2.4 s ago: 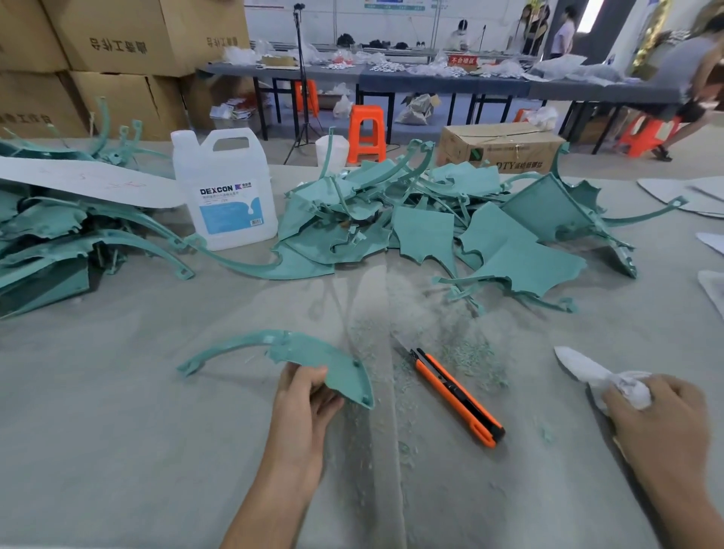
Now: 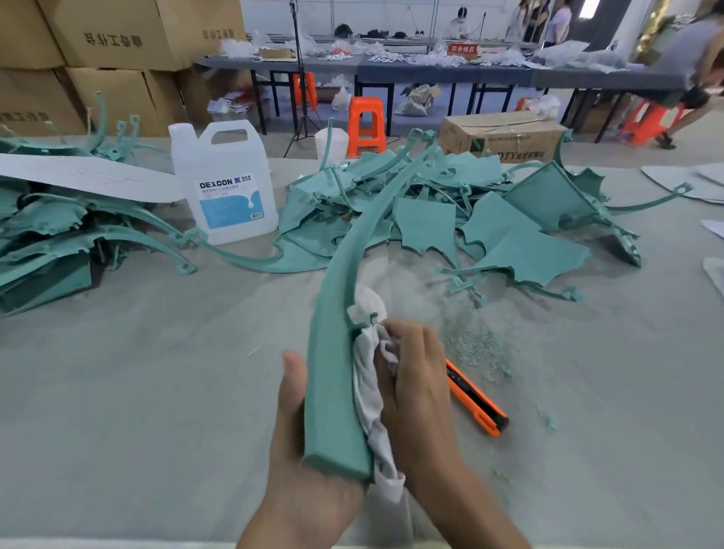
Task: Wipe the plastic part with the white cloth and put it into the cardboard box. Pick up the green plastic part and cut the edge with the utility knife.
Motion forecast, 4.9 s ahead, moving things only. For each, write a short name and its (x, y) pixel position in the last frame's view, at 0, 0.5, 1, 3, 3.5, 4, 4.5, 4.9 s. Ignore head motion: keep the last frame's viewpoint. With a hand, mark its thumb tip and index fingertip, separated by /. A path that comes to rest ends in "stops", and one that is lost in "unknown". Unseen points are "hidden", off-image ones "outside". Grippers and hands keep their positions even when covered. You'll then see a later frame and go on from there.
green plastic part with curved arm: hidden hidden (381, 439) outside hidden hidden hidden hidden
white cloth: hidden (364, 366) (393, 298) hidden (609, 338) stops
orange and black utility knife: (469, 396) (469, 396) (469, 396) (469, 396) (434, 359) (460, 346) (464, 361) (464, 359)
green plastic part with curved arm: (532, 256) (532, 256) (532, 256) (532, 256) (532, 256) (519, 249) (385, 359) (287, 456)

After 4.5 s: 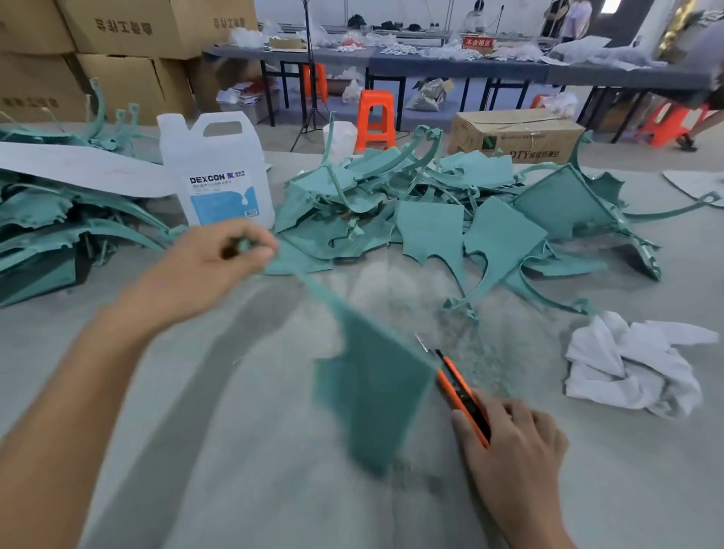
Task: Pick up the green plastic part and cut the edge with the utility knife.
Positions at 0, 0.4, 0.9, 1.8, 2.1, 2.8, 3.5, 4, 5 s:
orange and black utility knife: (462, 396) (461, 398) (470, 399) (489, 393) (498, 392) (442, 405) (480, 379) (485, 391) (498, 381)
green plastic part with curved arm: (373, 385) (258, 490) outside (375, 364) (389, 360) (372, 328) (379, 339) (375, 348) (380, 350)
left hand: (268, 253)/(276, 255) (193, 344)/(143, 295) (190, 476)/(188, 444) (341, 365)/(328, 344) (359, 388)/(378, 338) (361, 367)/(351, 351) (360, 376)/(353, 358) (351, 382)/(350, 363) (356, 389)/(353, 369)
right hand: (457, 418)/(476, 411) (475, 412)/(487, 397) (479, 410)/(488, 398) (490, 411)/(501, 395) (492, 410)/(504, 390) (449, 435)/(459, 393) (479, 406)/(492, 374) (482, 415)/(493, 372) (489, 405)/(497, 370)

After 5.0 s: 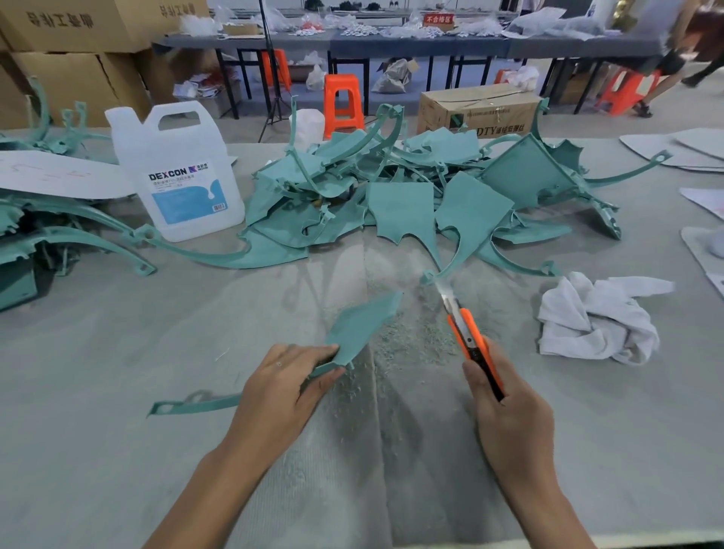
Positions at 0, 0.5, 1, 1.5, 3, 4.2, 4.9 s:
orange and black utility knife: (471, 340) (471, 344) (475, 342) (448, 350) (411, 365) (421, 358) (413, 365)
green plastic part with curved arm: (360, 326) (367, 362) (372, 361) (330, 309) (328, 311) (336, 324) (345, 327)
left hand: (340, 367)/(337, 350) (351, 429)/(361, 412) (317, 399)/(306, 345) (322, 356)/(319, 342) (318, 370)/(326, 340) (376, 441)/(344, 341) (370, 378)/(328, 322)
right hand: (469, 369)/(475, 335) (473, 372)/(478, 340) (477, 371)/(478, 342) (455, 378)/(459, 346) (420, 393)/(420, 368) (427, 382)/(428, 357) (423, 396)/(428, 381)

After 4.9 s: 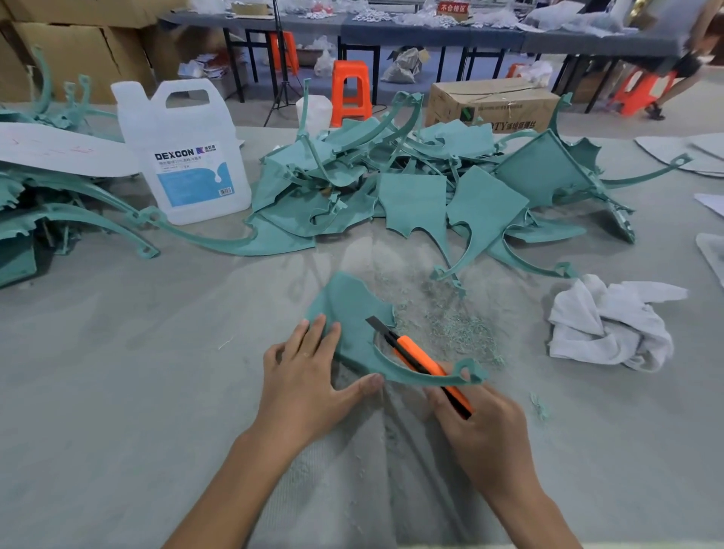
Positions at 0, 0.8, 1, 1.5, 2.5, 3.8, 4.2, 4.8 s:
orange and black utility knife: (421, 362) (428, 358) (426, 360) (412, 372) (414, 366) (519, 333) (364, 341) (392, 302)
green plastic part with curved arm: (353, 320) (355, 320) (354, 322) (353, 310) (355, 310) (253, 295) (281, 324) (273, 325)
left hand: (379, 374)/(336, 314) (370, 367)/(335, 321) (370, 367)/(335, 319) (378, 350)/(320, 300) (377, 353)/(327, 299) (257, 305)/(264, 306) (292, 349)/(277, 390) (291, 351)/(279, 390)
right hand: (430, 394)/(436, 379) (436, 384)/(440, 379) (435, 384)/(440, 382) (426, 402)/(420, 377) (427, 398)/(422, 369) (514, 363)/(519, 348) (374, 361)/(376, 336) (401, 316)/(399, 298)

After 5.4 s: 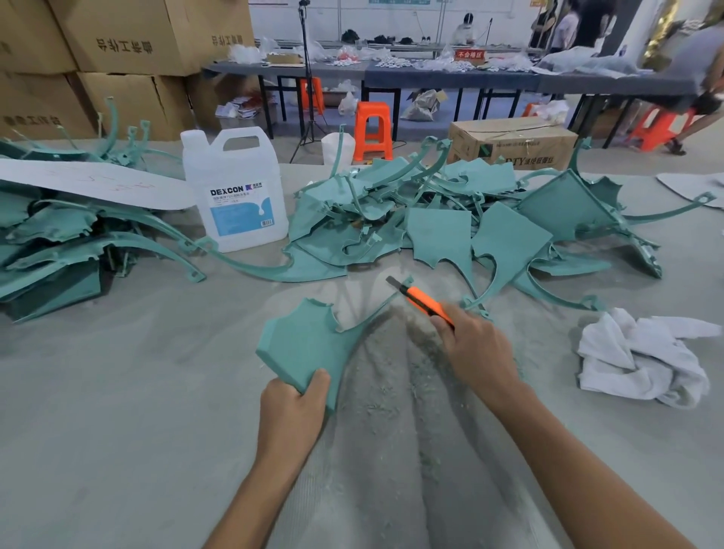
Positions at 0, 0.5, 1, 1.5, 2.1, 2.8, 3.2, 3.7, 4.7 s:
orange and black utility knife: (425, 302) (382, 332) (431, 300) (405, 310) (468, 327) (464, 339) (424, 358) (431, 351) (434, 351)
green plastic part with curved arm: (303, 345) (296, 341) (296, 343) (292, 345) (289, 394) (231, 361) (243, 334) stops
left hand: (318, 372)/(312, 405) (312, 366)/(310, 385) (313, 372)/(310, 391) (312, 370)/(312, 385) (308, 404)/(293, 446) (353, 324)/(351, 324) (341, 337)/(350, 330) stops
right hand: (436, 314)/(440, 309) (396, 339)/(392, 322) (445, 310)/(448, 302) (418, 326)/(416, 315) (473, 353)/(468, 341) (468, 358)/(464, 352) (431, 375)/(433, 353) (439, 366)/(438, 349) (442, 359)/(438, 361)

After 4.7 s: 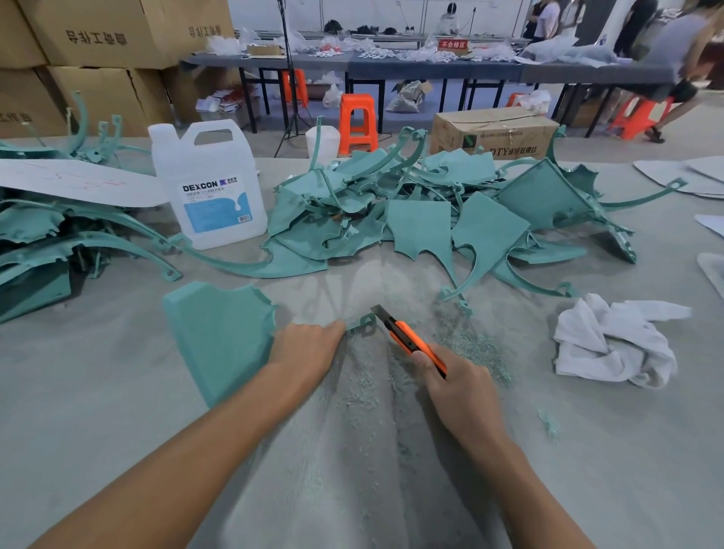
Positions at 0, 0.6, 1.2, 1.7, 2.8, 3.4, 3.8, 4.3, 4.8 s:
orange and black utility knife: (413, 343) (416, 340) (422, 338) (430, 336) (449, 324) (412, 399) (399, 406) (396, 399) (419, 312)
green plastic part with curved arm: (221, 337) (208, 341) (256, 363) (280, 382) (311, 351) (335, 361) (327, 367) (321, 396) (306, 386)
left hand: (322, 333)/(332, 326) (348, 322)/(328, 334) (372, 297)/(378, 310) (314, 305)/(312, 290) (290, 379)/(315, 340) (339, 369)/(325, 388) (339, 368)/(322, 399) (329, 404)/(338, 405) (312, 399)/(325, 375)
right hand: (420, 350)/(418, 352) (424, 350)/(420, 342) (430, 347)/(425, 347) (438, 346)/(431, 348) (455, 340)/(446, 339) (432, 440)/(421, 397) (416, 449)/(403, 408) (419, 431)/(405, 395) (427, 317)/(423, 323)

